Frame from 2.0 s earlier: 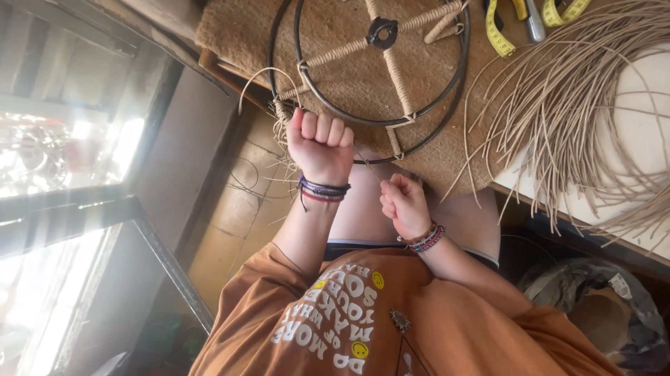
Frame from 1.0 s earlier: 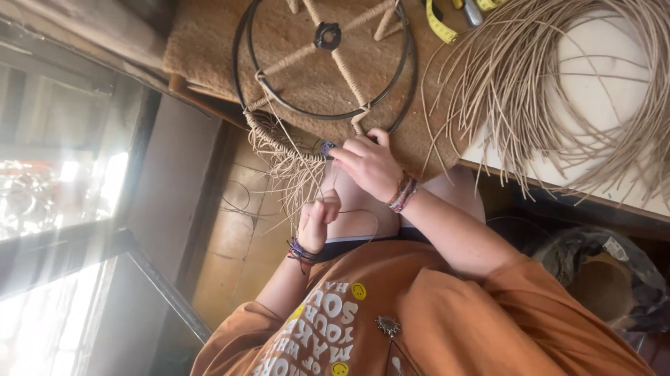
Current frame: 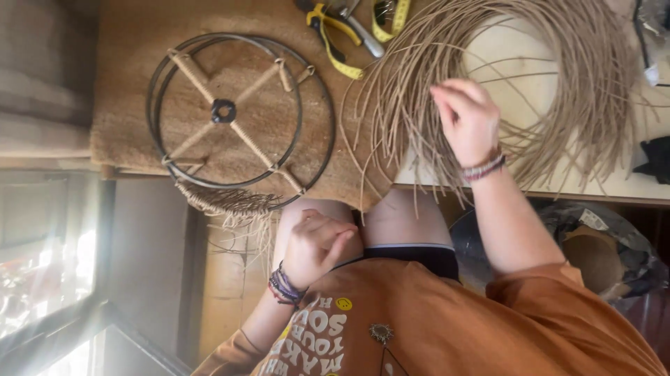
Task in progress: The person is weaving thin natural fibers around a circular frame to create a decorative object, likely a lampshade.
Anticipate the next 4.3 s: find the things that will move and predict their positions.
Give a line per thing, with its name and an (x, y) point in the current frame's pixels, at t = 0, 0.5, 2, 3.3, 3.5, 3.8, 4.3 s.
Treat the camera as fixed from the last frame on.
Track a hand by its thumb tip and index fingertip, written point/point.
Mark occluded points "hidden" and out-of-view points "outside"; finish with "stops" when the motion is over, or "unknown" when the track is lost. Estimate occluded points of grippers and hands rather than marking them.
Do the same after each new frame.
thin tan fiber strand: hidden (470, 47) (448, 210) (354, 308) (380, 282) (323, 231) (319, 253)
left hand: (351, 231)/(353, 230) (385, 216)/(387, 214) (391, 117)/(414, 109) (304, 194)/(333, 198) (232, 181)/(258, 177) (215, 192)/(233, 187) (191, 264)/(200, 280)
right hand: (437, 95)/(431, 91) (480, 40)/(474, 42) (509, 167)/(484, 176) (357, 232)/(355, 246) (397, 213)/(384, 225) (384, 254)/(381, 259) (382, 250)/(378, 258)

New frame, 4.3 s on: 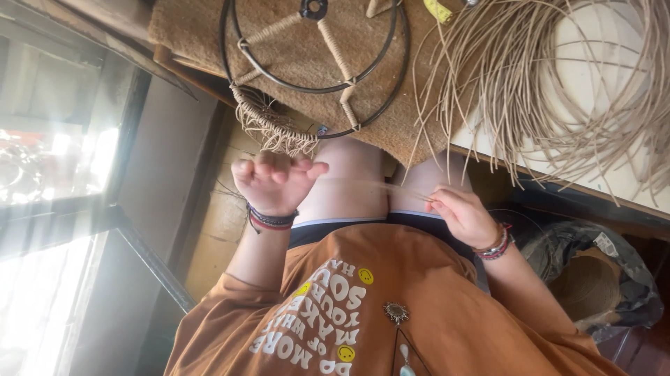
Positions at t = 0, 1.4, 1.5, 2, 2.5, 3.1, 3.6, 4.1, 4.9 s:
round wire lampshade frame: (312, 26) (312, 26) (312, 26) (312, 26) (312, 26) (312, 26) (318, 16) (318, 13) (312, 4)
thin tan fiber strand: (377, 185) (363, 149) (357, 147) (330, 151) (324, 143) (311, 180) (314, 172) (287, 159) hidden
left hand: (246, 160)/(261, 173) (337, 121)/(326, 95) (273, 111)/(318, 104) (316, 176)/(331, 158) (220, 91)/(243, 120) (295, 195)/(317, 219) (316, 168)/(309, 194) (277, 158)/(274, 148) (304, 131)/(295, 115)
right hand: (433, 201)/(426, 210) (362, 146)/(358, 144) (364, 148)/(357, 147) (341, 154)/(333, 154) (343, 156)/(349, 167) (330, 197)/(336, 207) (318, 134)/(322, 125) (313, 133)/(326, 129) (312, 126)/(319, 123)

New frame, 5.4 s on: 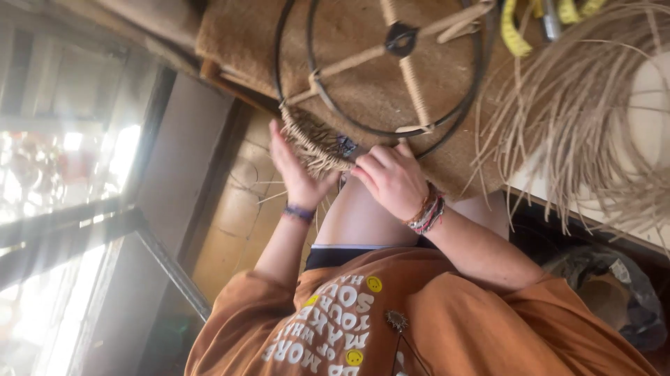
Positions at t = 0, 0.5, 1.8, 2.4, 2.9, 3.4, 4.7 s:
round wire lampshade frame: (392, 51) (406, 64) stops
thin tan fiber strand: hidden hidden (474, 266) (479, 220) (453, 258) (417, 196) (408, 201)
left hand: (344, 161)/(275, 130) (469, 211)/(482, 206) (464, 229)/(473, 238) (472, 191)/(498, 174) (364, 135)/(393, 138) (337, 138)/(355, 139) (417, 228)/(414, 226)
right hand: (353, 170)/(359, 161) (540, 100)/(532, 89) (488, 238)/(477, 254) (482, 224)/(464, 222) (486, 217)/(469, 222) (462, 236)/(462, 248) (416, 209)/(402, 199)

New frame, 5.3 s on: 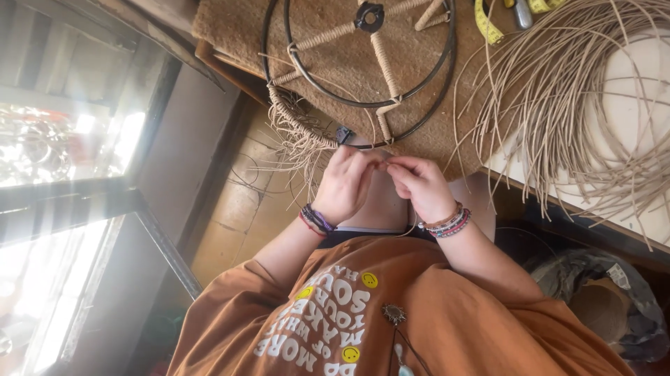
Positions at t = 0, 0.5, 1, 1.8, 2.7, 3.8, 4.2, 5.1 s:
thin tan fiber strand: (382, 163) (365, 164) (367, 160) (357, 148) (343, 176) hidden hidden hidden
thin tan fiber strand: hidden hidden hidden hidden hidden (460, 137) (446, 186) (434, 240)
left hand: (372, 164)/(383, 161) (358, 176)/(374, 177) (337, 177)/(364, 167) (268, 86)/(293, 116) (310, 164)/(329, 188) (425, 138)/(455, 125) (371, 123)/(389, 133) (387, 129)/(413, 137)
right hand: (390, 167)/(384, 164) (375, 173)/(369, 169) (373, 168)/(369, 168) (370, 168)/(380, 181) (349, 138)/(367, 137) (481, 159)/(475, 154) (556, 169)/(552, 164) (451, 210)/(448, 214)

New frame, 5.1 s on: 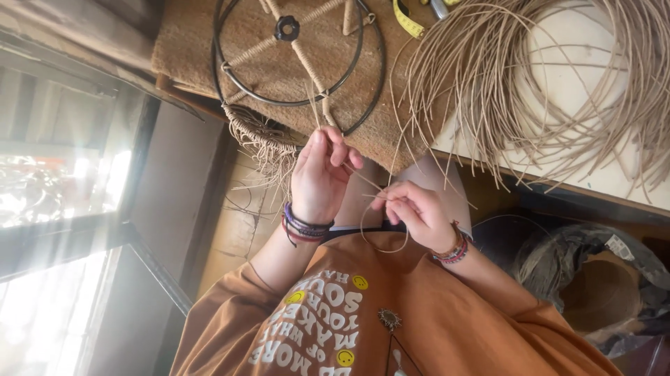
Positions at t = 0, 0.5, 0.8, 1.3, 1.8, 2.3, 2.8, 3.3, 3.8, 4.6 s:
thin tan fiber strand: (377, 230) (403, 275) (402, 276) (336, 168) (351, 178) (339, 210) (329, 182) (342, 153) (334, 154) (307, 154)
left hand: (314, 134)/(338, 138) (393, 163)/(405, 149) (393, 166)/(405, 166) (256, 119)/(275, 121) (239, 164)/(285, 144) (312, 169)/(307, 151) (330, 158)/(324, 156) (331, 147)/(331, 156) (277, 145)/(298, 131) (235, 121)/(259, 150)
right hand: (391, 200)/(389, 204) (397, 162)/(409, 164) (388, 168)/(398, 164) (413, 214)/(402, 221) (416, 197)/(415, 208) (323, 141)/(312, 141) (323, 154)/(314, 122) (344, 166)/(346, 165) (345, 154)/(339, 154) (320, 161)/(328, 171)

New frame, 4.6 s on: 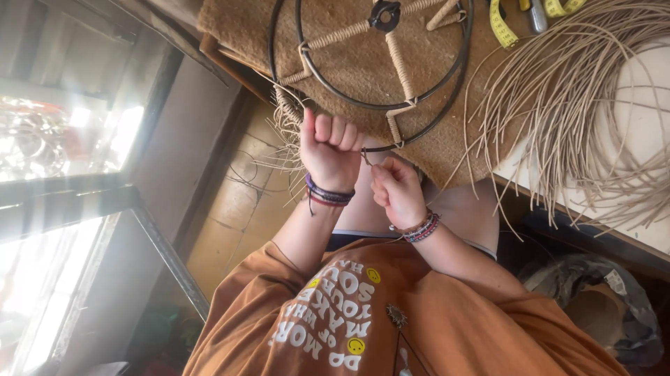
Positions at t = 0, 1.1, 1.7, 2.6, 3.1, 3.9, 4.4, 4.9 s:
thin tan fiber strand: (365, 158) (349, 182) (334, 151) hidden hidden hidden hidden hidden
thin tan fiber strand: hidden hidden hidden (472, 220) (433, 237) (414, 185) (394, 169) (394, 215)
left hand: (301, 109)/(319, 144) (323, 165)/(334, 194) (296, 141)/(311, 152) (425, 139)/(444, 149) (354, 151)/(369, 148) (356, 134)/(374, 132) (328, 117)/(339, 110) (349, 173)/(375, 174)
right hand: (373, 166)/(381, 178) (362, 148)/(356, 126) (355, 138)/(371, 136) (554, 187)/(524, 206) (491, 212)/(483, 225) (464, 216)/(456, 232) (450, 214)/(451, 228) (463, 202)/(448, 202)

